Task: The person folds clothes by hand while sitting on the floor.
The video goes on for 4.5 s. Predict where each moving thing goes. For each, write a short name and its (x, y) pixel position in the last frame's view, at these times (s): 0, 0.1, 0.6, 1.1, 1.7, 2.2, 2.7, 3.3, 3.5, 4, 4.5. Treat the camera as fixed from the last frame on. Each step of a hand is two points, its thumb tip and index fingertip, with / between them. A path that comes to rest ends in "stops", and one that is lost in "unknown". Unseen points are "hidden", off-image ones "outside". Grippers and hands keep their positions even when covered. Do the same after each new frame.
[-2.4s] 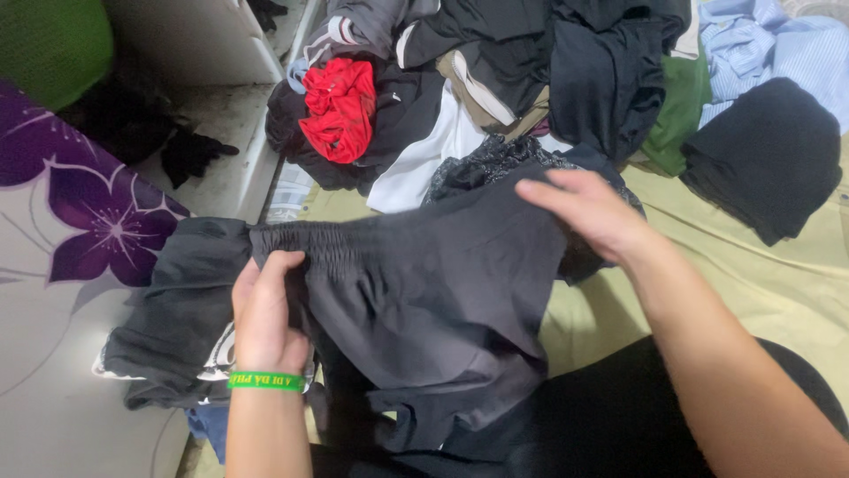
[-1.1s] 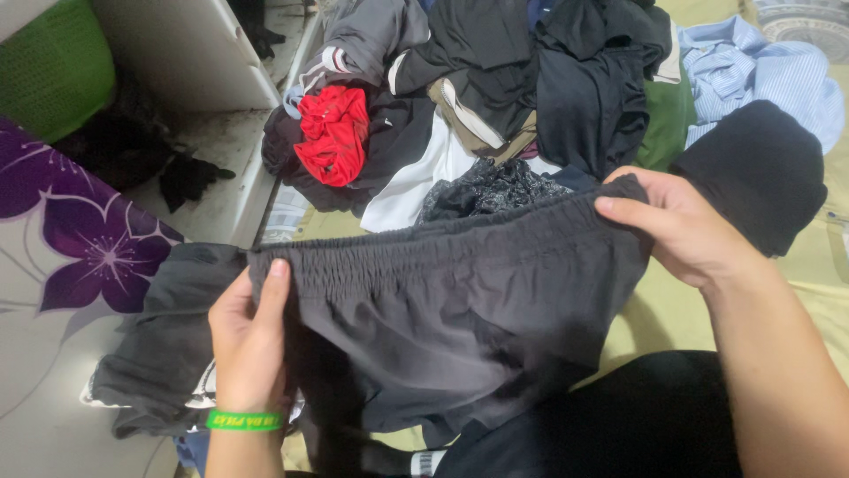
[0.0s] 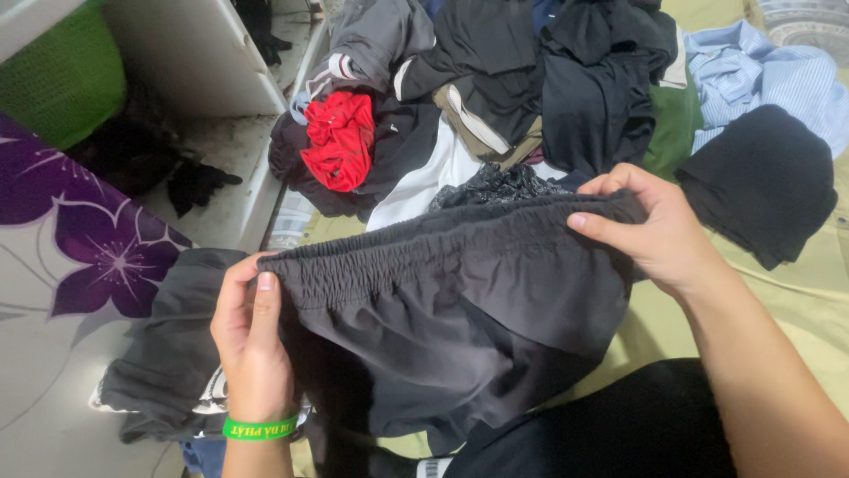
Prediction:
black shorts with gold embroidery: (444, 319) (447, 320) (464, 319) (450, 336) (446, 325) (467, 322) (475, 316) (441, 258) (407, 191) (400, 245) (427, 336)
left hand: (268, 275)/(276, 259) (265, 276)/(274, 257) (362, 271)/(358, 267) (430, 288)/(417, 278) (390, 287)/(380, 264) (365, 299)/(367, 265) (452, 333)/(403, 276) (398, 218)/(388, 199) (346, 172)/(360, 138) (233, 211)/(263, 174) (316, 322)/(319, 338)
right hand: (577, 220)/(600, 207) (587, 220)/(612, 207) (512, 246)/(512, 238) (458, 295)/(466, 279) (475, 286)/(456, 252) (476, 270)/(466, 244) (461, 268)/(471, 244) (530, 218)/(510, 201) (495, 238)/(473, 241) (507, 245)/(481, 253) (511, 276)/(535, 253)

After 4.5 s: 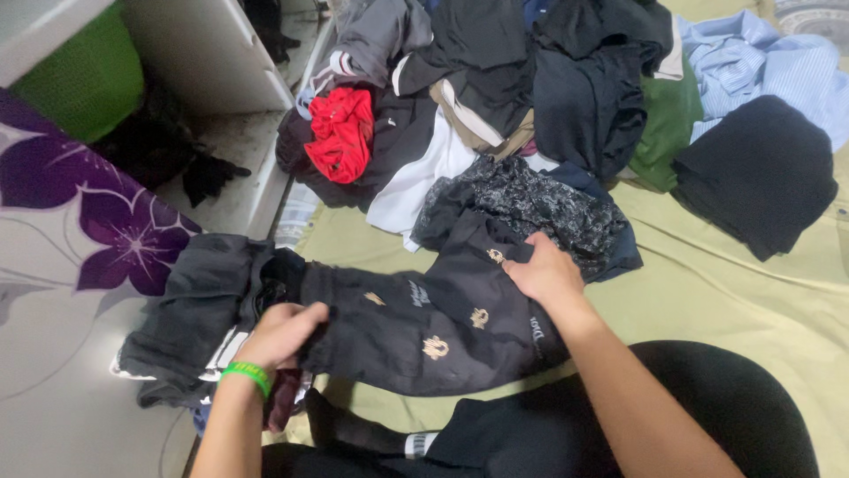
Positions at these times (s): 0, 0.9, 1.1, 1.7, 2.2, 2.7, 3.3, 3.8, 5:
black shorts with gold embroidery: (424, 319) (441, 325) (436, 333) (456, 319) (454, 318) (455, 317) (444, 322) (441, 317) (431, 327)
left hand: (318, 303)/(322, 319) (348, 330)/(323, 312) (347, 326)/(319, 310) (432, 347)/(408, 328) (395, 327)/(375, 313) (388, 329)/(376, 337) (399, 321)/(399, 329) (418, 305)/(427, 324) (427, 348)/(425, 343)
right hand: (507, 262)/(533, 241) (502, 259)/(533, 226) (445, 297)/(447, 275) (426, 307)/(439, 290) (434, 349)/(440, 309) (433, 353)/(432, 309) (415, 348)/(420, 328) (413, 339)/(446, 305) (454, 346)/(457, 318)

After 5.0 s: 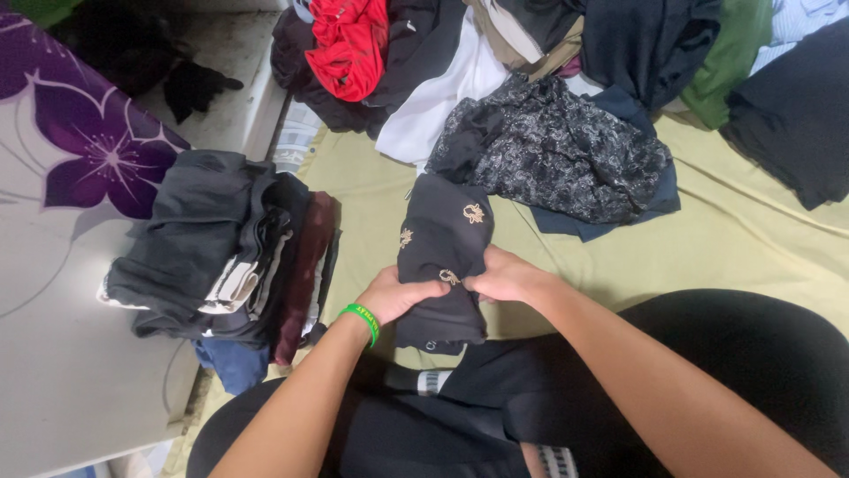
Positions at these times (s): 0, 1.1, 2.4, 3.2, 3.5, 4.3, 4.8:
black shorts with gold embroidery: (444, 263) (466, 233) (448, 191) (85, 177) (116, 206) (157, 221) (165, 221)
left hand: (440, 285)/(437, 279) (424, 283)/(436, 247) (350, 192)/(391, 170) outside (34, 217)/outside (184, 249)/(110, 200) (183, 239)/(91, 206)
right hand: (468, 284)/(471, 255) (511, 180)/(507, 164) (503, 144)/(496, 131) (146, 93)/(148, 98) (161, 178)/(164, 151) (160, 207)/(150, 188) (200, 198)/(180, 190)

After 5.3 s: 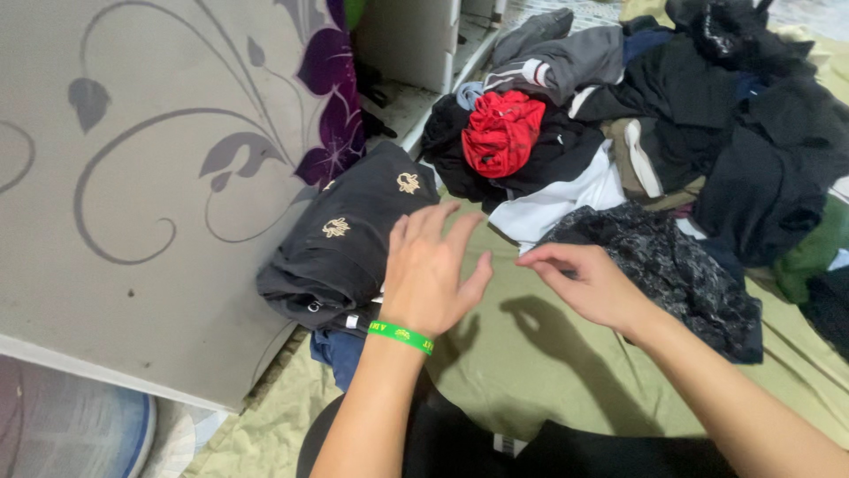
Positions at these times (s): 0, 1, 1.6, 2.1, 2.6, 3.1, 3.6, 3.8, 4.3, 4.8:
black and white patterned garment: (657, 272) (646, 278) (562, 303) (535, 317) (539, 320) (529, 304) (531, 327) (559, 303) (596, 307) (620, 307)
left hand: (483, 255)/(472, 211) (545, 310)/(536, 274) (554, 296)/(516, 303) (500, 304)/(509, 276) (540, 306)/(510, 283) (472, 254)/(507, 258) (492, 265)/(491, 265) (470, 263)/(466, 248) (513, 288)/(501, 273) (529, 306)/(509, 264)
right hand: (537, 268)/(522, 262) (656, 336)/(697, 286) (577, 338)/(571, 330) (577, 320)/(572, 306) (604, 312)/(575, 296) (598, 328)/(568, 330) (588, 313)/(571, 307) (676, 266)/(658, 272) (725, 266)/(710, 266) (593, 324)/(601, 305)

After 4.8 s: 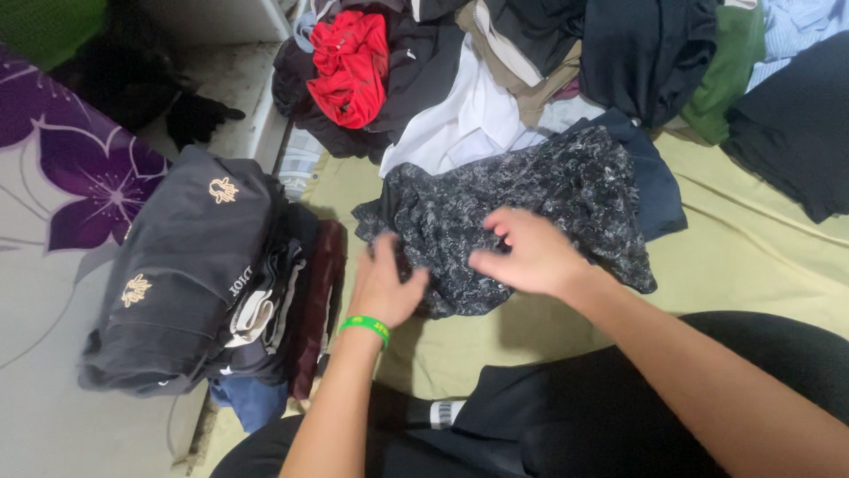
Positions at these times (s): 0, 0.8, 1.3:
black and white patterned garment: (511, 219) (509, 219) (533, 213)
left hand: (416, 259)/(381, 222) (416, 279)/(389, 284) (420, 254)/(416, 238)
right hand: (486, 251)/(495, 222) (484, 317)/(480, 304) (467, 272)/(464, 226)

